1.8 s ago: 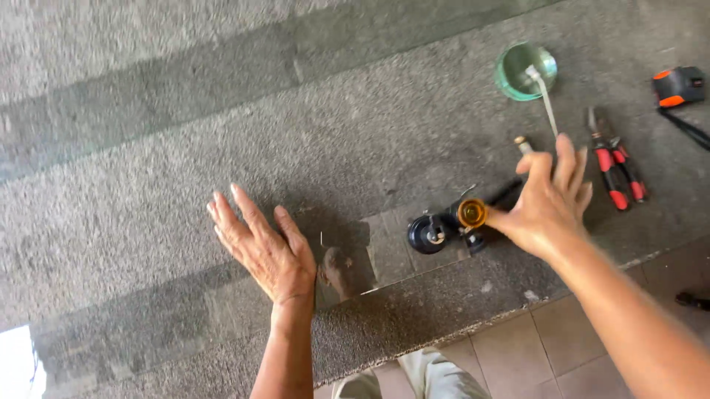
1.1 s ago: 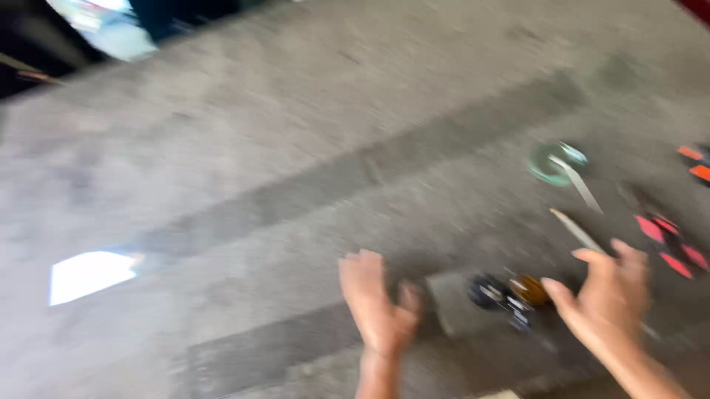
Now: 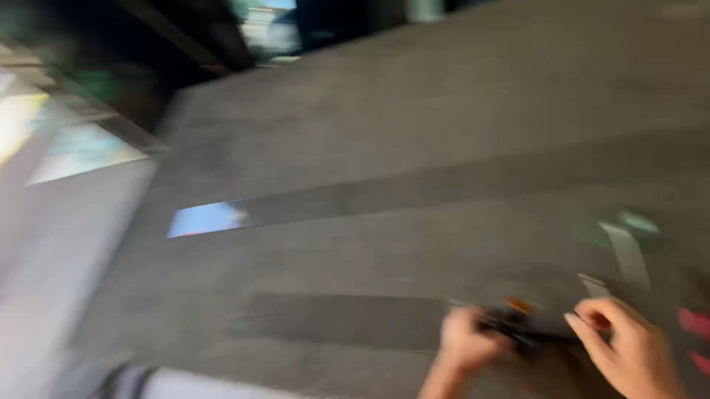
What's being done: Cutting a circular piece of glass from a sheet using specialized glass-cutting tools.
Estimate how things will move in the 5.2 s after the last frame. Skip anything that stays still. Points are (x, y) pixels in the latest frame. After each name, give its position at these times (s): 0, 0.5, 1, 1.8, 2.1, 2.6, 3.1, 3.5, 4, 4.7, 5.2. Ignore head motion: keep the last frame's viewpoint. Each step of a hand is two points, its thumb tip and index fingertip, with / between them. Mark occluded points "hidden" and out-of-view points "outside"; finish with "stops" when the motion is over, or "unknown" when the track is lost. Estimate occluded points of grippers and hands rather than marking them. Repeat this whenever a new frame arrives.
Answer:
black and orange circle glass cutter: (516, 328) (475, 257) (478, 247) stops
pen-style glass cutter: (599, 292) (658, 367) (574, 391) outside outside outside outside outside outside outside (588, 395)
shorter clear glass strip: (388, 324) (388, 324) (388, 324) (388, 324) (388, 324) (388, 324) (388, 324) (388, 324) (388, 324) (438, 327) (435, 325)
left hand: (502, 340)/(491, 327) (469, 263)/(456, 261) (423, 283)/(397, 258) (432, 297)/(404, 273) (431, 297)/(403, 274) (432, 297)/(405, 273) (432, 298)/(405, 274) (430, 298)/(402, 275) (472, 381)/(483, 385) (469, 339)/(490, 350) (474, 339)/(496, 347)
right hand: (570, 314)/(588, 315) (661, 388)/(682, 393) outside outside outside/(573, 391) (559, 397)/(561, 392) (551, 386)/(560, 393) outside (609, 389)/(602, 383) (556, 382)/(553, 397) (574, 358)/(581, 388)

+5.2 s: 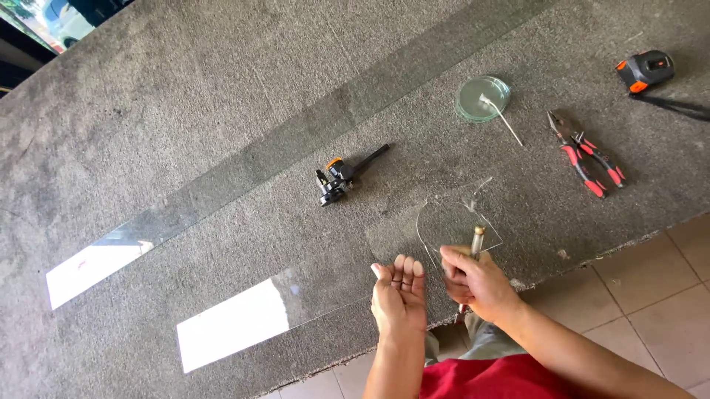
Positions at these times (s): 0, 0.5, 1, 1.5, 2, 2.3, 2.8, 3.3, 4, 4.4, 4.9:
pen-style glass cutter: (470, 269) (511, 295) (510, 183) stops
red and black pliers: (581, 154) (581, 154) (581, 154) (590, 147) (542, 385) (508, 353) (500, 345) (499, 352) (504, 358) (503, 353) (513, 373)
shorter clear glass strip: (327, 283) (307, 277) stops
round-scored glass piece: (457, 233) (480, 262) (445, 269) (456, 270) (477, 273) (478, 269) (475, 272) (475, 274) (469, 280) (466, 283) (475, 271)
left hand: (374, 267)/(394, 263) (406, 270)/(424, 283) (434, 270)/(436, 272) (440, 272)/(438, 274) (468, 284)/(435, 254) (475, 284)/(442, 254) (471, 284)/(438, 254) (468, 287)/(444, 268) (468, 283)/(456, 242) (467, 285)/(451, 240) (468, 287)/(441, 261)
right hand: (449, 247)/(461, 270) (477, 284)/(500, 298) (508, 195)/(509, 167) (593, 169)/(601, 162) outside/(534, 386) (511, 382)/(500, 363) (501, 360)/(507, 367) (499, 365)/(509, 375) (507, 386)/(499, 370) (507, 376)/(508, 363) (515, 397)/(520, 397)

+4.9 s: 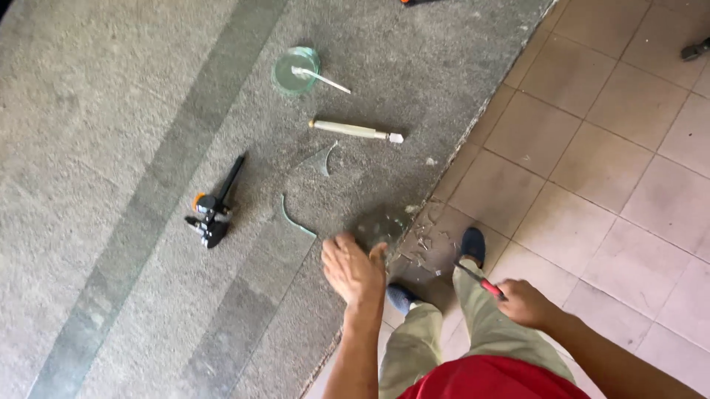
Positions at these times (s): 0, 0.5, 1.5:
red and black pliers: (487, 286) (459, 260) (488, 251)
left hand: (382, 246)/(347, 240) (389, 242)/(360, 208) (384, 232)/(354, 200)
right hand: (501, 304)/(506, 301) (481, 278)/(473, 276) (515, 271)/(513, 266)

